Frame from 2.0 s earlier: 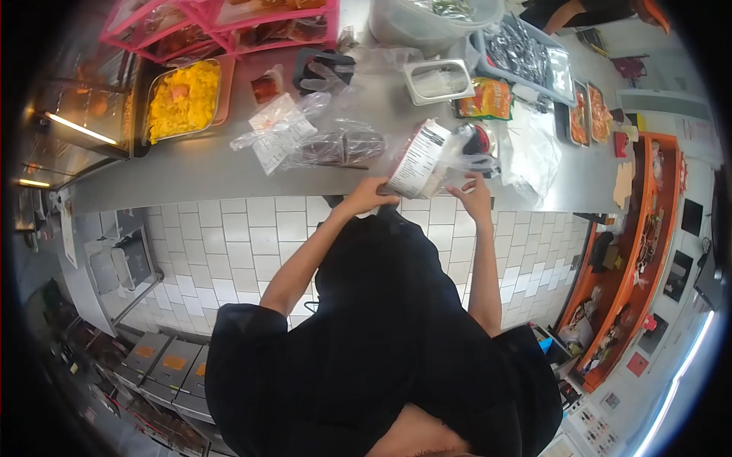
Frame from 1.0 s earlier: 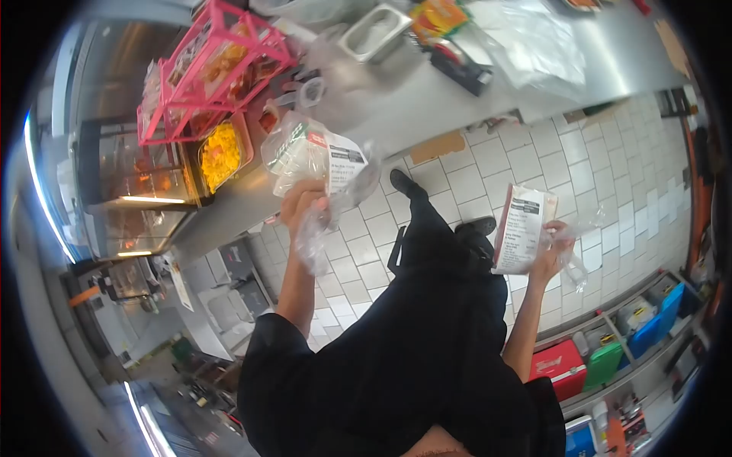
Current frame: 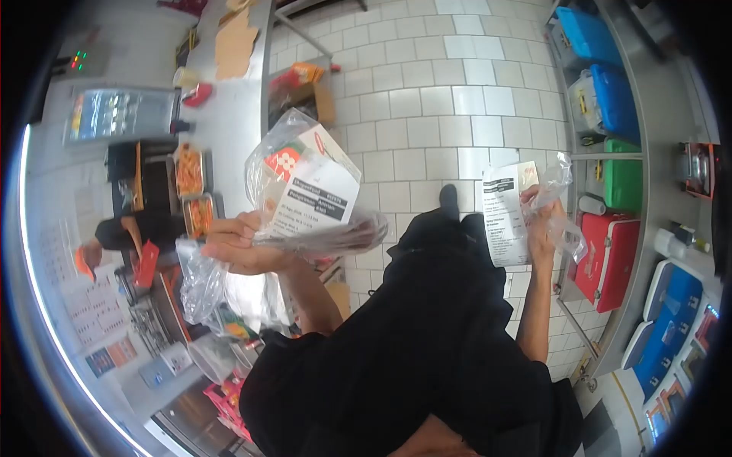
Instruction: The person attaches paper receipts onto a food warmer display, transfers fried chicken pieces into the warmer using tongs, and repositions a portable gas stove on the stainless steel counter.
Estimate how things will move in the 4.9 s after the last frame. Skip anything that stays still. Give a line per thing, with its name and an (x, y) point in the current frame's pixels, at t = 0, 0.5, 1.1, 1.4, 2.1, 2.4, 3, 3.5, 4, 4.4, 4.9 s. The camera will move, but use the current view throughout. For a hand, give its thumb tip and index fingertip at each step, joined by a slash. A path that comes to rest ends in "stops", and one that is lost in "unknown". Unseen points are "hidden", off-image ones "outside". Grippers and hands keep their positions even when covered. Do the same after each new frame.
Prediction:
clear bag with food box and receipt: (515, 213) (525, 4) outside hidden outside stops
clear bag with food box and drink cup: (311, 192) outside outside outside hidden hidden outside outside outside stops
left hand: (199, 255)/(240, 243) outside outside outside unknown
right hand: (546, 199)/(531, 196) outside unknown

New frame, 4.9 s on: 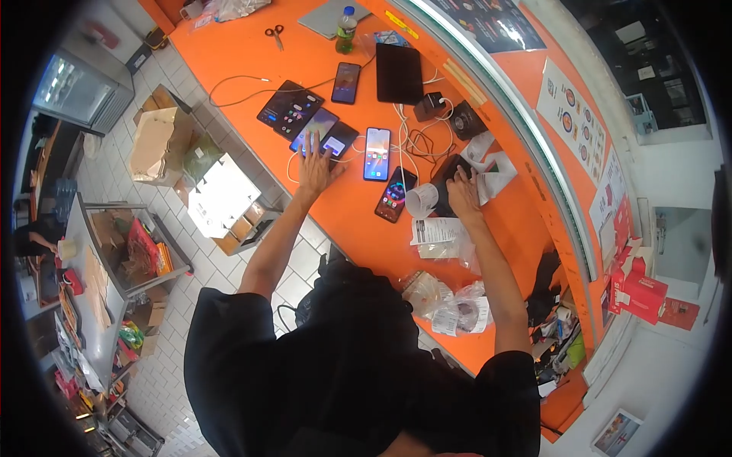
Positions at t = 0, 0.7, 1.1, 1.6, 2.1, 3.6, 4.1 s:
long white receipt strip: (489, 169) (487, 182) (396, 237) (427, 260) (416, 253) (445, 262) (441, 270)
left hand: (345, 166)/(329, 148) (386, 229)/(380, 198) (356, 223)/(351, 193) (427, 247)/(419, 244) (416, 254)/(410, 238) (439, 251)/(432, 245) (441, 255)/(439, 253)
right hand: (452, 185)/(454, 183) (446, 222)/(451, 218) (433, 253)/(440, 240) (428, 260)/(441, 254) (425, 253)/(435, 243) (466, 267)/(469, 261) (469, 272)/(473, 266)

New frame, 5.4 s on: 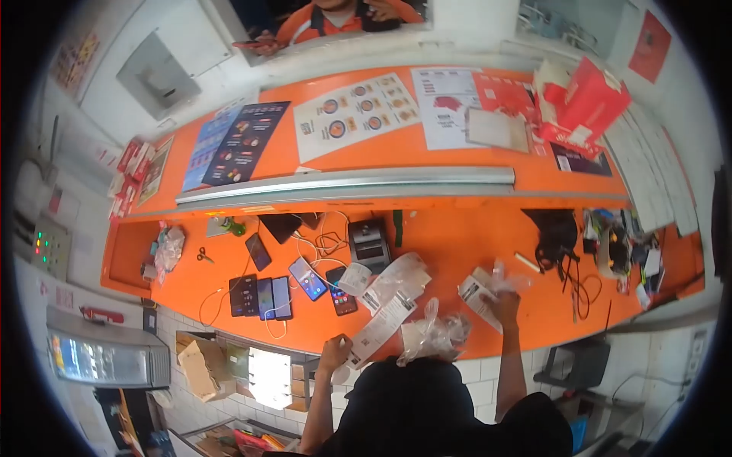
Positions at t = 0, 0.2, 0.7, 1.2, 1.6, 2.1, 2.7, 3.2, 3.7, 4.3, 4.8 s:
left hand: (349, 342)/(348, 341) (350, 347)/(348, 346) (351, 341)/(350, 339) (354, 355)/(353, 357) (356, 352)/(355, 354) (356, 353)/(354, 352) (358, 351)/(357, 350) stops
right hand: (481, 298)/(490, 288) (483, 297)/(494, 296) (488, 300)/(492, 296) (503, 316)/(508, 302) (498, 317)/(507, 302) (498, 318)/(507, 303) (500, 317)/(509, 304) (499, 317)/(510, 304) (499, 317)/(510, 304) (498, 317)/(510, 304) (536, 312)/(537, 305)

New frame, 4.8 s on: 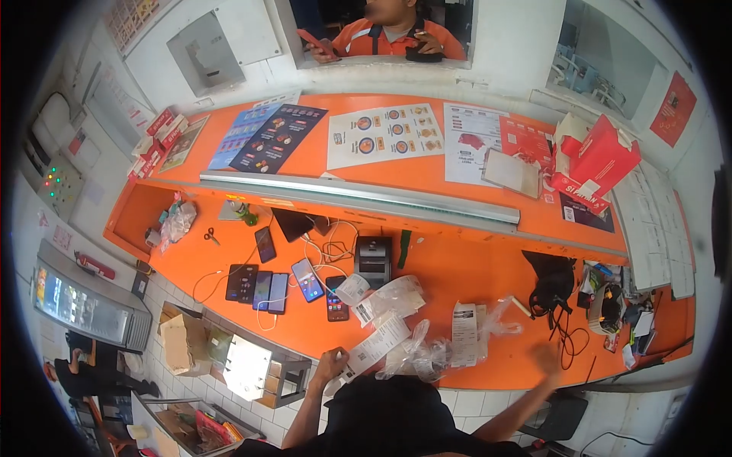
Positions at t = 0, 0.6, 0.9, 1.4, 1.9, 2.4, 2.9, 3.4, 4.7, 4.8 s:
clear bag with food box and receipt: (470, 334) (470, 334) (470, 334) (470, 334) (470, 334) (473, 332) (529, 305) (450, 145) hidden hidden
long white receipt strip: (373, 347) (375, 353) (371, 352) (373, 352) (374, 346) (374, 348) (380, 345) (368, 341) (365, 361) (362, 365)
left hand: (346, 357)/(344, 355) (349, 357)/(348, 355) (344, 356)/(342, 354) (349, 356)/(348, 355) (347, 355)/(347, 354) (348, 354)/(347, 353) (353, 349)/(351, 349) (341, 345)/(340, 344) (335, 372)/(334, 373) (332, 377)/(333, 377)
right hand: (519, 352)/(522, 346) (614, 352)/(617, 343) (653, 324)/(657, 313) (672, 292)/(674, 278) (484, 361)/(503, 350) (490, 326)/(489, 326) (585, 292)/(568, 296) (486, 93)/(483, 88) (444, 317)/(439, 318) (428, 308)/(427, 302)

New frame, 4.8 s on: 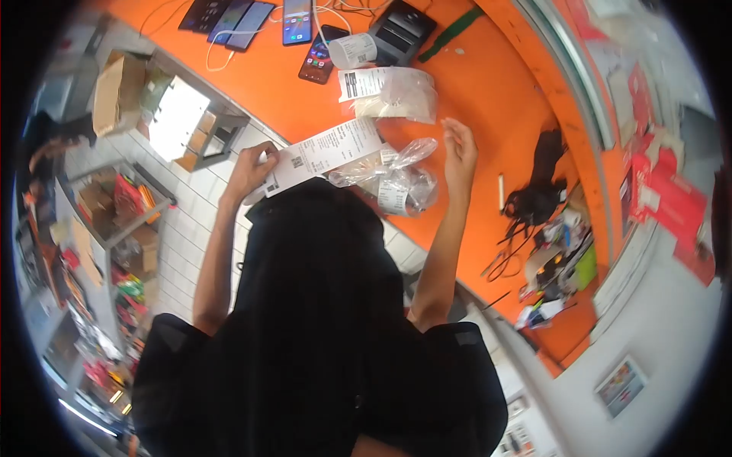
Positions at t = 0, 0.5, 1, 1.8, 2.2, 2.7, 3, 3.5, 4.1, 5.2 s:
clear bag with food box and receipt: (391, 93) (386, 98) (383, 100) (381, 96) (445, 13) hidden outside stops
long white receipt strip: (319, 154) (298, 162) (306, 163) (290, 189) (273, 188) (225, 176) (205, 203) (189, 175) (235, 190) (326, 122)
white receipt with QR code: hidden hidden hidden hidden hidden hidden hidden hidden (324, 134) (404, 13)
left hand: (274, 158)/(274, 157) (270, 176)/(269, 175) (277, 175)/(274, 176) (277, 191)/(273, 185) (264, 175)/(265, 165) (225, 174)/(226, 168) (195, 186)/(198, 182) (177, 158)/(185, 156) (259, 137)/(259, 130) (339, 51)/(340, 68)
right hand: (448, 132)/(448, 123) (398, 125)/(389, 100) (393, 130)/(384, 110) (393, 103)/(378, 82) outside unknown

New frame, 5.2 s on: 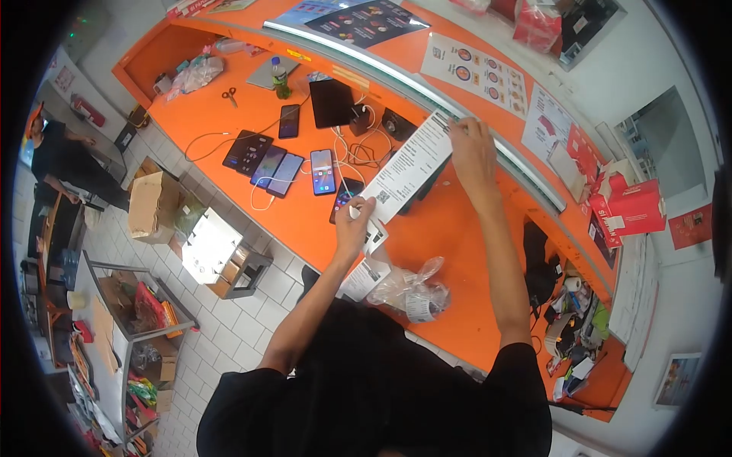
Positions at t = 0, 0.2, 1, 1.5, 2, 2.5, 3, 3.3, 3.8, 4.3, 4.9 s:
long white receipt strip: (368, 251) (348, 236) (341, 241) (401, 256) (354, 237) (371, 237) (390, 239) (394, 235) (386, 246) (379, 235) (364, 222)
white receipt with QR code: (407, 169) (382, 156) (400, 200) (516, 221) (526, 205) stops
short white receipt: hidden hidden hidden hidden hidden hidden (404, 223) (410, 211) (415, 234) (428, 239) (403, 229)
left hand: (372, 202)/(373, 213) (347, 186)/(348, 197) (347, 206)/(346, 216) (428, 227)/(428, 226) (327, 193)/(350, 210) (363, 209)/(369, 210) (397, 213)/(399, 214) (401, 198)/(404, 201) (399, 205)/(402, 213) (367, 204)/(368, 208) (343, 199)/(344, 200)
right hand: (451, 138)/(454, 124) (408, 124)/(415, 109) (454, 180)/(436, 159) (542, 191)/(544, 195) (531, 208)/(549, 202) (499, 224)/(514, 215) (411, 236)/(416, 225) (436, 229)/(438, 225) (437, 233)/(432, 226) (443, 228)/(441, 226) (431, 220)/(433, 220)

